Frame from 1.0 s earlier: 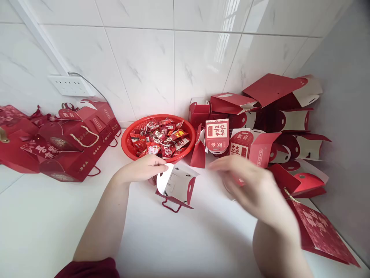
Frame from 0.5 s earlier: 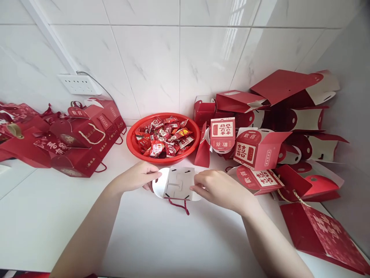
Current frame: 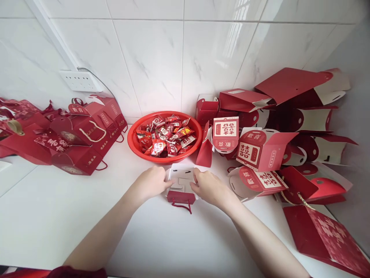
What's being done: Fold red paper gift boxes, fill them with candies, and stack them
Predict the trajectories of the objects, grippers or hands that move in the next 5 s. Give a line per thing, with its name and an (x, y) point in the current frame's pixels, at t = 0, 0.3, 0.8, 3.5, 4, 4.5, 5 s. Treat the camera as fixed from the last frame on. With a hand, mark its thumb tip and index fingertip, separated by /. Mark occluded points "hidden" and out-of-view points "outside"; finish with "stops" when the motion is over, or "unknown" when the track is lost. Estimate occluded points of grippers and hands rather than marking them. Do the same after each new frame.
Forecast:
red paper gift box with white interior and cord handle: (182, 188) (181, 187) (182, 186) (188, 178) (188, 176) (185, 183) (188, 192)
left hand: (175, 181)/(160, 187) (171, 185)/(166, 188) (180, 196)/(181, 198) (178, 176)/(177, 178) (176, 172)/(177, 176) (183, 195)/(177, 193) (182, 200)/(177, 209)
right hand: (195, 183)/(195, 181) (196, 184)/(191, 182) (205, 185)/(197, 184) unknown

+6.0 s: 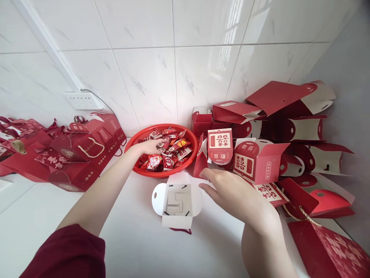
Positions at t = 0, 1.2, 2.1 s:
dark red flat candy packet: hidden (174, 142) (174, 176)
left hand: (163, 152)/(167, 144) (177, 147)/(178, 144) (172, 183)/(170, 185)
right hand: (204, 183)/(208, 187) (196, 184)/(195, 180) (181, 181)/(175, 169)

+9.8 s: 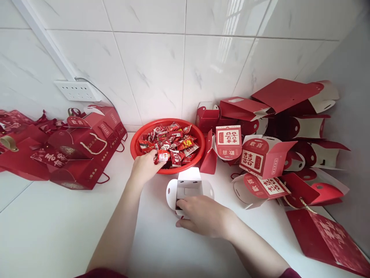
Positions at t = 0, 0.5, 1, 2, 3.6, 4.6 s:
red candy packet with white round print: (176, 158) (176, 158) (175, 158) (195, 164) hidden (183, 194)
left hand: (163, 160)/(158, 158) (159, 157)/(156, 162) (176, 158)/(169, 161) (189, 158)/(183, 160) (178, 189)/(172, 195) (179, 182)/(170, 193)
right hand: (178, 226)/(183, 217) (202, 186)/(197, 183) (209, 180)/(207, 177) (198, 164)/(194, 152) unknown

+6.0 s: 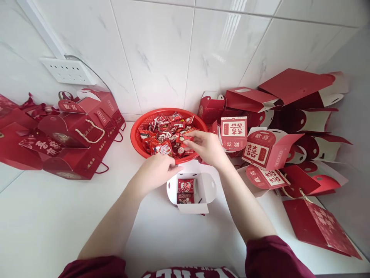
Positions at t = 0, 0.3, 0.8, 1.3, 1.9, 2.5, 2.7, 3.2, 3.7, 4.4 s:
red paper gift box with white interior and cord handle: (191, 191) (191, 191) (191, 191) (191, 191) (191, 191) (191, 191) (191, 191) (190, 190) (190, 202) (186, 202)
small red and white wrapped candy: (185, 137) (189, 153) (190, 148) (188, 145) (188, 144) (187, 142) (188, 147) (190, 188) (187, 210) hidden
left hand: (183, 167)/(172, 175) (189, 150)/(188, 148) (186, 146)/(189, 148) (183, 144)/(184, 147) (181, 143)/(183, 146) (185, 150)/(183, 145) (185, 155)/(183, 154) (177, 175)/(167, 181) (187, 172)/(192, 168) (171, 204)/(178, 182)
right hand: (185, 141)/(183, 137) (193, 152)/(189, 150) (193, 147)/(190, 150) (193, 144)/(192, 147) (193, 144)/(192, 144) (191, 147)/(188, 139) (192, 151)/(189, 145) (196, 186)/(193, 192) (210, 165)/(211, 167) (214, 231)/(199, 189)

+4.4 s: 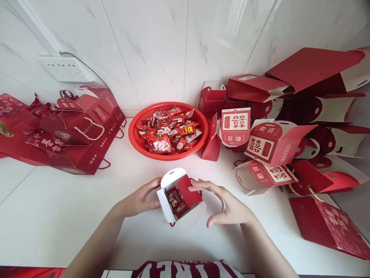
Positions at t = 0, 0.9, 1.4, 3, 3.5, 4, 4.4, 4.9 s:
red paper gift box with white interior and cord handle: (182, 198) (183, 193) (182, 194) (159, 198) (20, 162) (38, 155) (48, 152) (53, 154)
left hand: (165, 201)/(174, 178) (182, 206)/(184, 180) (178, 203)/(184, 187) (162, 213)/(163, 190) (16, 162)/outside unknown
right hand: (207, 229)/(194, 186) (192, 195)/(192, 175) (192, 203)/(185, 194) (178, 218)/(168, 199) (185, 210)/(176, 193) (186, 208)/(175, 195) stops

